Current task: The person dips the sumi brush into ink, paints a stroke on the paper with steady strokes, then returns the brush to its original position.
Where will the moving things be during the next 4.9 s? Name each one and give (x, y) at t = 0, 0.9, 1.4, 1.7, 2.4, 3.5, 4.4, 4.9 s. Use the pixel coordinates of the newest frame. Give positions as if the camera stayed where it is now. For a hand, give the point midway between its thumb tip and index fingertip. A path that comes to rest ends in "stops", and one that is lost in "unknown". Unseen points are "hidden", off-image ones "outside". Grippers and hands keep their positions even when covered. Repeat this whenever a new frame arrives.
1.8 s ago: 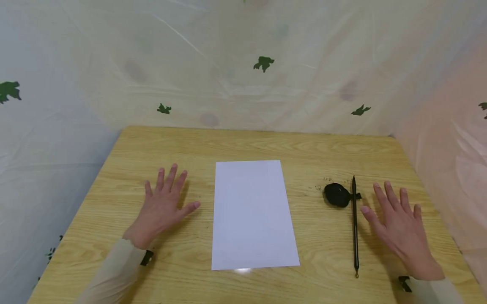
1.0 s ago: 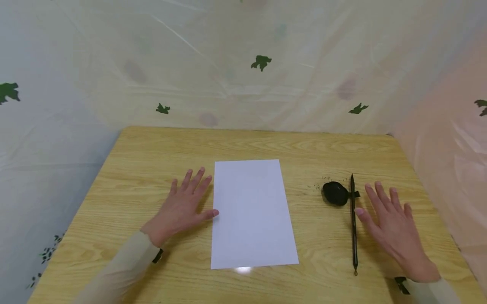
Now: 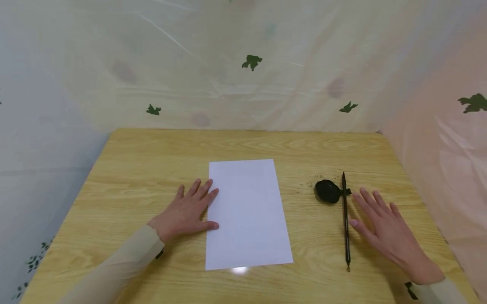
dark sumi brush: (346, 220) (346, 220) (346, 220) (346, 220) (346, 219) (347, 215) (352, 210) (370, 206)
right hand: (353, 207) (349, 218) (347, 225) (348, 224) (345, 222) (349, 218) (354, 210) (363, 199)

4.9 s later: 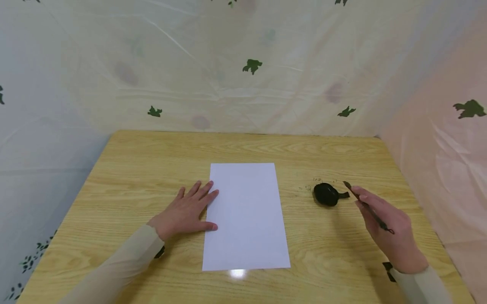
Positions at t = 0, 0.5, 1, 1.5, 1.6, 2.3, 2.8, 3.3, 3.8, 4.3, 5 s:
dark sumi brush: (367, 207) (385, 188) (385, 177) (377, 173) (376, 173) (371, 172) (370, 172) (374, 172) (382, 174) (384, 175) (387, 176)
right hand: (360, 200) (371, 182) (376, 175) (368, 173) (367, 173) (363, 171) (362, 172) (367, 171) (375, 173) (378, 174) (381, 174)

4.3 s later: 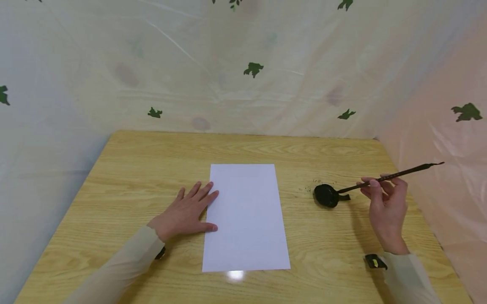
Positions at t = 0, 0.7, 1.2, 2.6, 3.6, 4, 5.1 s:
right hand: (378, 177) (380, 177) (384, 178) (368, 179) (373, 179) (377, 179) (372, 180)

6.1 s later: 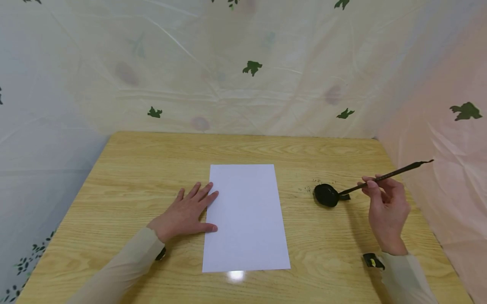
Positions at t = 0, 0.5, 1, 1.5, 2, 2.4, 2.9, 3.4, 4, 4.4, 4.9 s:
dark sumi brush: (380, 178) (384, 178) (392, 179) (364, 179) (331, 178) (310, 176) (281, 174) (256, 177) (239, 181) (231, 182) (224, 185)
right hand: (374, 179) (377, 178) (381, 178) (354, 179) (325, 178) (304, 176) (275, 177) (250, 181) (234, 185) (226, 187) (220, 189)

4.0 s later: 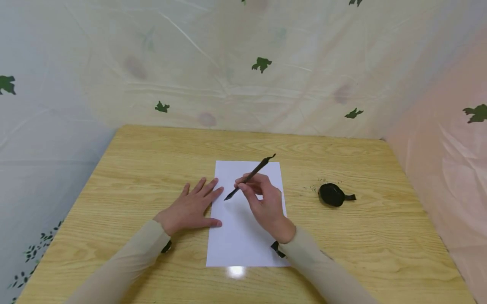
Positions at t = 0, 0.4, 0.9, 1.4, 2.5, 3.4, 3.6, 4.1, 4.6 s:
dark sumi brush: (247, 179) (239, 180) (231, 182) (229, 183) hidden (233, 183) (234, 183) (237, 183) (240, 183)
right hand: (242, 182) (234, 184) (228, 186) (226, 187) unknown

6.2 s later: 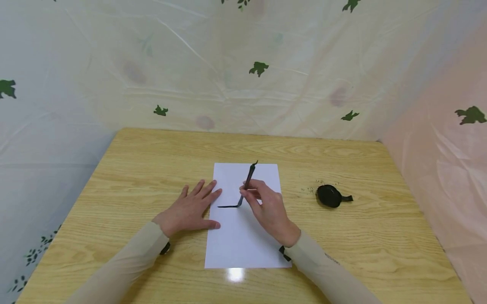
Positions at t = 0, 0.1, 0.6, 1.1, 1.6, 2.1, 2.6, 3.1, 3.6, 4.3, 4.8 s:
dark sumi brush: (247, 185) (247, 185) (250, 186) (252, 186) (256, 186) (257, 186) (258, 186) (262, 186) (265, 186) (268, 185) (271, 186)
right hand: (243, 190) (244, 190) (246, 190) (249, 190) (252, 190) (253, 190) (255, 190) (258, 190) (261, 190) (264, 190) (266, 189)

